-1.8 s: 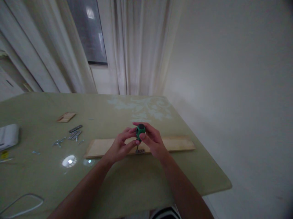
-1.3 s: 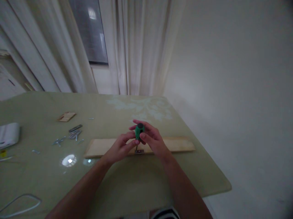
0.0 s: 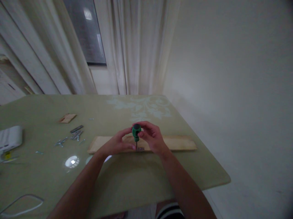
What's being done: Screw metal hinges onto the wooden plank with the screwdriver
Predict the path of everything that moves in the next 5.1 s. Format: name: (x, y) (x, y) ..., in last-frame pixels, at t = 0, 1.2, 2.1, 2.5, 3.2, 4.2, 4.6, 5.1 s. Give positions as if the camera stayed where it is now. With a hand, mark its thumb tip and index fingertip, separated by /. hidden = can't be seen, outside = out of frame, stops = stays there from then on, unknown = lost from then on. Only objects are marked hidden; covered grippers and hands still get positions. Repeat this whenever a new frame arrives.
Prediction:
green-handled screwdriver: (136, 135) (139, 133) (148, 153) (149, 170) outside (163, 202) (160, 201) (165, 205)
long wooden plank: (142, 144) (136, 144) (141, 156) (144, 164) (151, 195) (148, 191) (150, 188) (150, 188)
small metal hinge: (141, 148) (141, 148) (148, 164) (153, 170) (159, 209) (157, 202) stops
left hand: (136, 148)/(138, 133) (133, 151)/(135, 135) (139, 166)/(139, 149) (143, 174)/(143, 155) (147, 210)/(147, 182) (149, 201)/(148, 175) stops
right hand: (136, 134)/(134, 126) (138, 137)/(139, 125) (149, 155)/(153, 146) (155, 172)/(159, 177) outside/(172, 214) (162, 202)/(169, 187) (161, 208)/(157, 190) (164, 212)/(161, 186)

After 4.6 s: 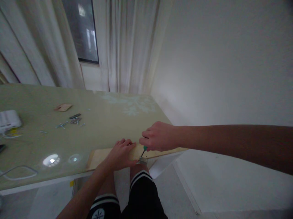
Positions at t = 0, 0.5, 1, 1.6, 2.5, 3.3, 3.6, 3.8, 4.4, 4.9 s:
green-handled screwdriver: (145, 148) (148, 149) (146, 151) (150, 144) (147, 150) (156, 173) (155, 167) (156, 164) stops
left hand: (136, 162)/(136, 149) (136, 162)/(137, 148) (136, 162)/(136, 149) (135, 162)/(137, 146) (135, 161)/(136, 146) (134, 162)/(136, 146) (133, 162)/(136, 145) (134, 162)/(136, 145) (134, 162)/(137, 145) (140, 162)/(142, 159)
right hand: (146, 149)/(143, 144) (147, 151)/(146, 142) (147, 148)/(145, 145) (148, 149)/(150, 140) (150, 146)/(152, 146) (148, 173)/(148, 174) (145, 165)/(145, 166) (147, 161)/(146, 166) (148, 161)/(146, 167) (159, 165)/(155, 165)

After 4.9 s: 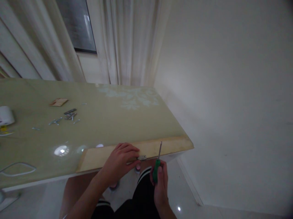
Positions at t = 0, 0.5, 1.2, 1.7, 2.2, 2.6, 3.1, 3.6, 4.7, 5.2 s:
green-handled screwdriver: (157, 164) (166, 156) (152, 149) (142, 150) (145, 147) (144, 148) (143, 147) (143, 146) (141, 148) (142, 145)
right hand: (159, 165)/(154, 164) (168, 151)/(171, 152) (150, 144)/(155, 144) (142, 152)/(139, 149) (146, 153)/(145, 139) (139, 148)/(148, 137) (144, 148)/(145, 139) (145, 148)/(144, 139) (141, 151)/(144, 139) (137, 146)/(146, 132)

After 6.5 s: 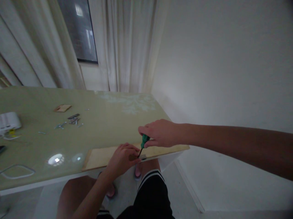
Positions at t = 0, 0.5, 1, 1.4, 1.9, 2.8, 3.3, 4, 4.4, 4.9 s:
green-handled screwdriver: (144, 142) (142, 146) (141, 144) (143, 149) (143, 145) (146, 144) (144, 151) (147, 146) (149, 130) (148, 175)
right hand: (144, 148)/(145, 137) (141, 152)/(139, 141) (141, 149)/(142, 137) (143, 151)/(140, 146) (141, 147)/(139, 139) (146, 150)/(150, 137) (149, 148)/(153, 149) (148, 152)/(150, 141) (150, 133)/(155, 130) (141, 178)/(141, 182)

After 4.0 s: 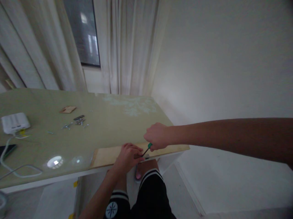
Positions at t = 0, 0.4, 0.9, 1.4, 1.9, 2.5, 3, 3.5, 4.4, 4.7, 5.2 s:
green-handled screwdriver: (150, 145) (151, 130) (150, 174) (154, 178) (154, 176) (158, 172) (164, 160) (163, 162) (168, 164) (168, 164) (167, 158)
long wooden plank: (141, 153) (141, 152) (141, 151) (143, 150) (143, 150) (147, 151) (145, 149) stops
left hand: (144, 158)/(143, 157) (143, 162)/(145, 159) (141, 160)/(144, 159) (140, 164)/(145, 159) (139, 164)/(144, 160) (141, 165)/(146, 163) (144, 161)/(149, 156) (146, 160)/(150, 157) (146, 162)/(150, 157) stops
right hand: (151, 151)/(152, 141) (152, 133)/(157, 131) (144, 176)/(143, 181) (147, 181)/(147, 188) (149, 176)/(149, 185) (154, 170)/(152, 177) (159, 158)/(158, 164) (158, 159)/(157, 164) (162, 161)/(161, 168) (162, 162)/(161, 167) (161, 155)/(161, 160)

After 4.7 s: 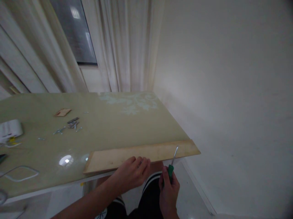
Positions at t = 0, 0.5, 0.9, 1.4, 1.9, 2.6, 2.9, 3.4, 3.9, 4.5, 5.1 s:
green-handled screwdriver: (171, 169) (170, 162) (170, 162) (170, 166) (172, 164) (171, 165) (170, 167) (171, 171) (170, 171) (186, 149) (163, 149)
small silver screw: (80, 128) (80, 128) (80, 128) (80, 128) (80, 128) (93, 129) (99, 129) hidden hidden hidden hidden
left hand: (144, 169)/(148, 162) (145, 169)/(149, 163) (143, 171)/(149, 164) (134, 161)/(139, 153) (73, 140)/(72, 139) (83, 129)/(82, 132) (99, 131)/(100, 126) (150, 154)/(150, 155) (147, 157)/(149, 159) (148, 160)/(149, 160) (150, 160)/(151, 160)
right hand: (164, 167)/(163, 172) (162, 159)/(162, 164) (162, 159)/(162, 162) (163, 163)/(161, 168) (165, 161)/(164, 166) (163, 164)/(163, 169) (163, 165)/(162, 170) (164, 170)/(163, 175) (163, 169)/(162, 174) (188, 154)/(194, 150) (161, 143)/(165, 134)

